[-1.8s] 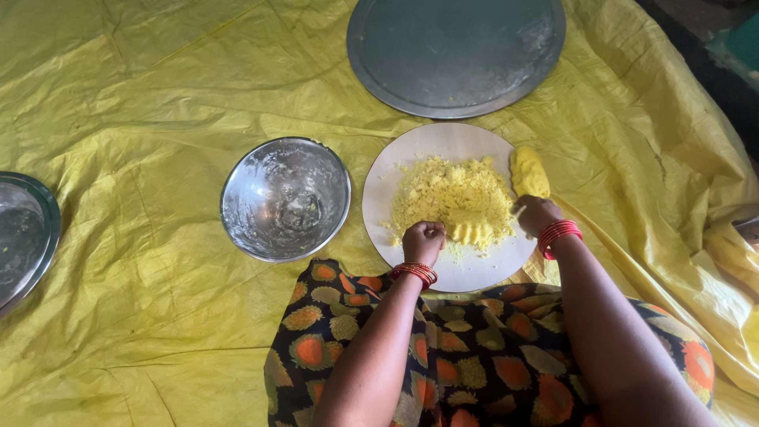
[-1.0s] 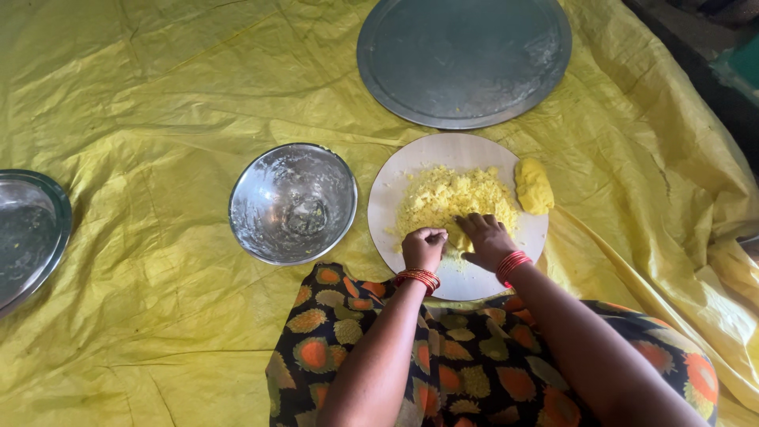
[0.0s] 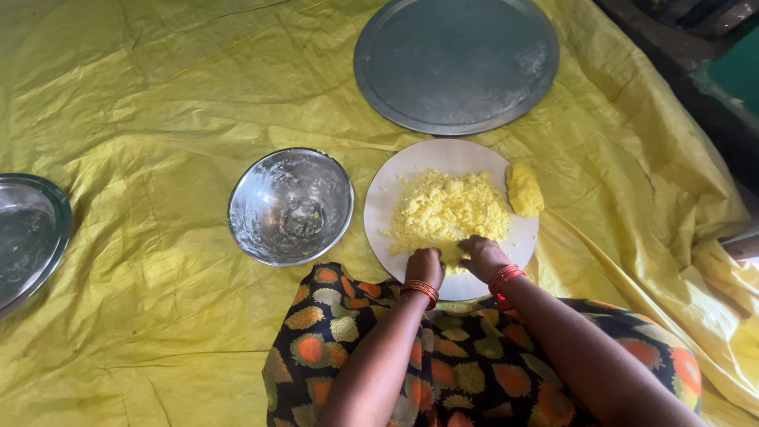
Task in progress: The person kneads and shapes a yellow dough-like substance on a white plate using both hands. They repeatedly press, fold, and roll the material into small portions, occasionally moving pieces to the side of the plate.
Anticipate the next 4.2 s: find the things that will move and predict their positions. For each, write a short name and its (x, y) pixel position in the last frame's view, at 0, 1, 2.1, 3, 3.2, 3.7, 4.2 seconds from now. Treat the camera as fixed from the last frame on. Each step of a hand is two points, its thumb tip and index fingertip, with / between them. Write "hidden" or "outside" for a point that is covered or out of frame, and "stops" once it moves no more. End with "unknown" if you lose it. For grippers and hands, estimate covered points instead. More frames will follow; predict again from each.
small yellow dough log: (452, 255) (437, 257) (475, 159) (480, 164) stops
left hand: (438, 260)/(439, 260) (406, 240)/(398, 222) (412, 226)/(402, 212) (416, 227)/(406, 213) (418, 227)/(407, 213) (413, 224)/(402, 211) (421, 233)/(411, 217)
right hand: (459, 263)/(460, 243) (424, 264)/(440, 251) (472, 185)/(473, 153) (477, 195)/(486, 185) (471, 202)/(482, 191) (458, 216)/(468, 198) (463, 221)/(477, 206)

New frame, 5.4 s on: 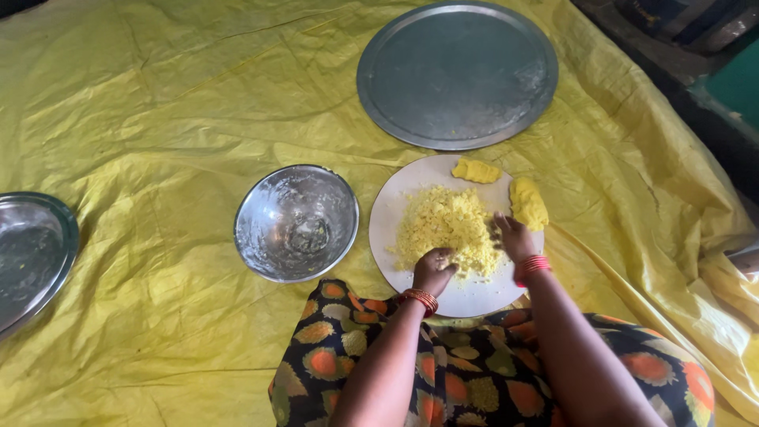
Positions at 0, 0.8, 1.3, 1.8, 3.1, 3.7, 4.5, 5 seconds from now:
crumbly yellow dough pile: (448, 228) (453, 228) (453, 228) (453, 228) (456, 232) (462, 240) (456, 243) (458, 233)
left hand: (458, 265)/(455, 255) (470, 334)/(465, 336) (470, 335)/(463, 336) (475, 330)/(469, 334) (439, 215)/(412, 188) (466, 217)/(463, 197) (433, 237)/(416, 222) (431, 241)/(416, 220)
right hand: (495, 217)/(489, 223) (476, 262)/(485, 284) (479, 262)/(485, 283) (473, 274)/(478, 293) (491, 221)/(499, 218) (486, 222)/(495, 215) (435, 230)/(436, 213) (437, 254)/(440, 227)

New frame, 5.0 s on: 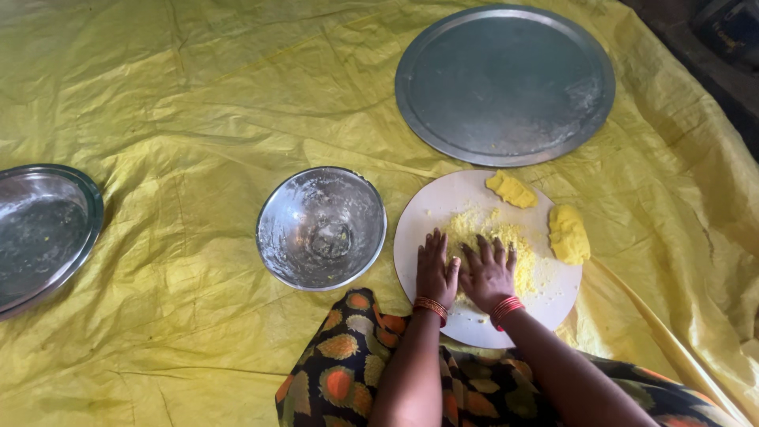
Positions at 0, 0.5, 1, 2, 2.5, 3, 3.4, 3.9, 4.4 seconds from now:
left hand: (457, 258)/(443, 233) (448, 259)/(433, 236) (446, 259)/(431, 236) (434, 220)/(439, 213) (451, 250)/(428, 232) (454, 245)/(443, 229) (472, 255)/(457, 234) (462, 253)/(448, 233) (461, 234)/(446, 216)
right hand: (461, 272)/(467, 243) (449, 260)/(454, 235) (444, 250)/(457, 229) (463, 289)/(466, 258) (482, 260)/(493, 226) (480, 248)/(479, 228) (473, 272)/(470, 254) (459, 280)/(460, 256) (451, 255)/(461, 245)

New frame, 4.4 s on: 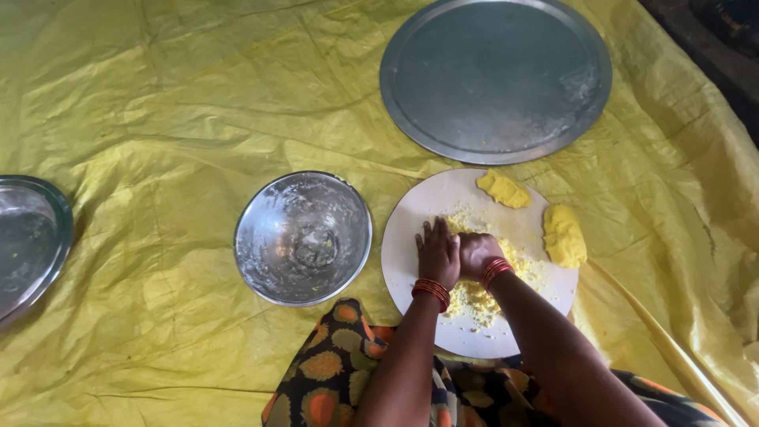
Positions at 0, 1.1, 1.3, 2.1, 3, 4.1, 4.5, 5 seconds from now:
left hand: (456, 238)/(440, 218) (483, 281)/(467, 251) (475, 275)/(460, 250) (467, 270)/(450, 242) (415, 247)/(413, 236) (419, 243)/(415, 238) (449, 268)/(424, 252) (458, 259)/(439, 236)
right hand: (447, 260)/(457, 249) (488, 281)/(483, 264) (497, 264)/(501, 246) (478, 278)/(466, 259) (442, 269)/(451, 256) (469, 302)/(468, 267) (500, 281)/(482, 272) (496, 247)/(490, 230)

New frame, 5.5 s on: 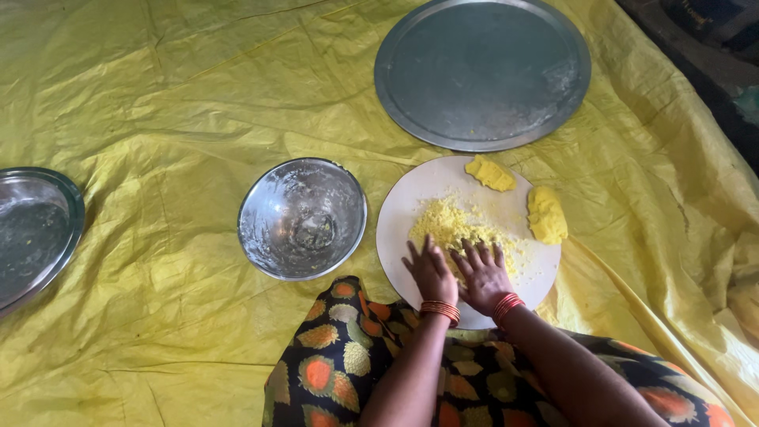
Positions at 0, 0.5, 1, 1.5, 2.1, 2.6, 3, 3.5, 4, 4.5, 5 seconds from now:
crumbly yellow dough pile: (461, 240) (453, 241) (453, 243) (459, 242) (460, 237) (458, 241) (463, 243) (458, 243) (453, 254) (456, 247) (454, 254)
left hand: (434, 250)/(428, 237) (437, 263)/(410, 250) (439, 262)/(418, 248) (428, 252)/(418, 241) (422, 245)/(415, 235) (429, 242)/(423, 231) (452, 235)/(439, 219) (457, 240)/(443, 221) (426, 242)/(413, 230) (413, 236)/(410, 221) (422, 234)/(415, 224)
right hand: (448, 285)/(454, 249) (439, 266)/(443, 241) (434, 243)/(450, 230) (456, 288)/(460, 250) (468, 276)/(461, 241) (489, 250)/(487, 240) (486, 232)/(489, 222) (480, 231)/(475, 226) (449, 269)/(452, 255) (426, 264)/(440, 247) (427, 256)/(444, 241)

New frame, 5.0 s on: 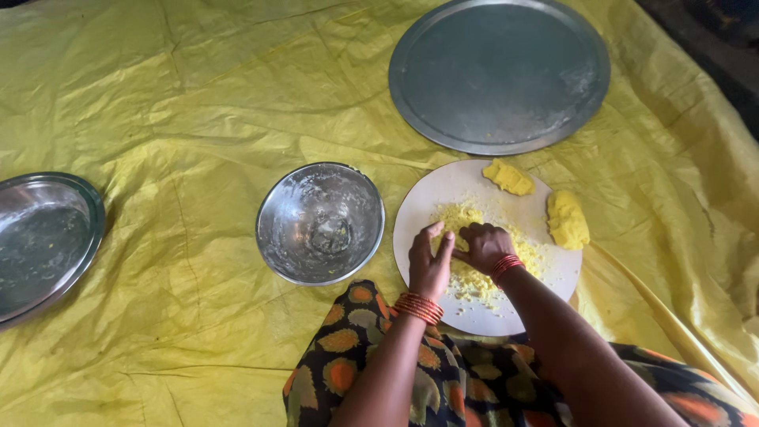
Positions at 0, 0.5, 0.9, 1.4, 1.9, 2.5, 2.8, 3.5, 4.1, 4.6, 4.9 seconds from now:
left hand: (450, 230)/(440, 219) (453, 251)/(439, 252) (467, 276)/(458, 264) (462, 260)/(447, 232) (465, 261)/(447, 229) (471, 279)/(463, 240) (491, 292)/(474, 250) (468, 268)/(451, 243) (459, 295)/(455, 300) (459, 296)/(455, 301) (462, 291)/(457, 290)
right hand: (450, 252)/(466, 237) (493, 286)/(477, 258) (493, 260)/(478, 245) (499, 273)/(488, 258) (528, 226)/(530, 216) (489, 231)/(488, 227) (489, 233)/(484, 224) (476, 252)/(486, 234) (460, 243)/(472, 230) (455, 243)/(473, 223) (467, 294)/(478, 253)

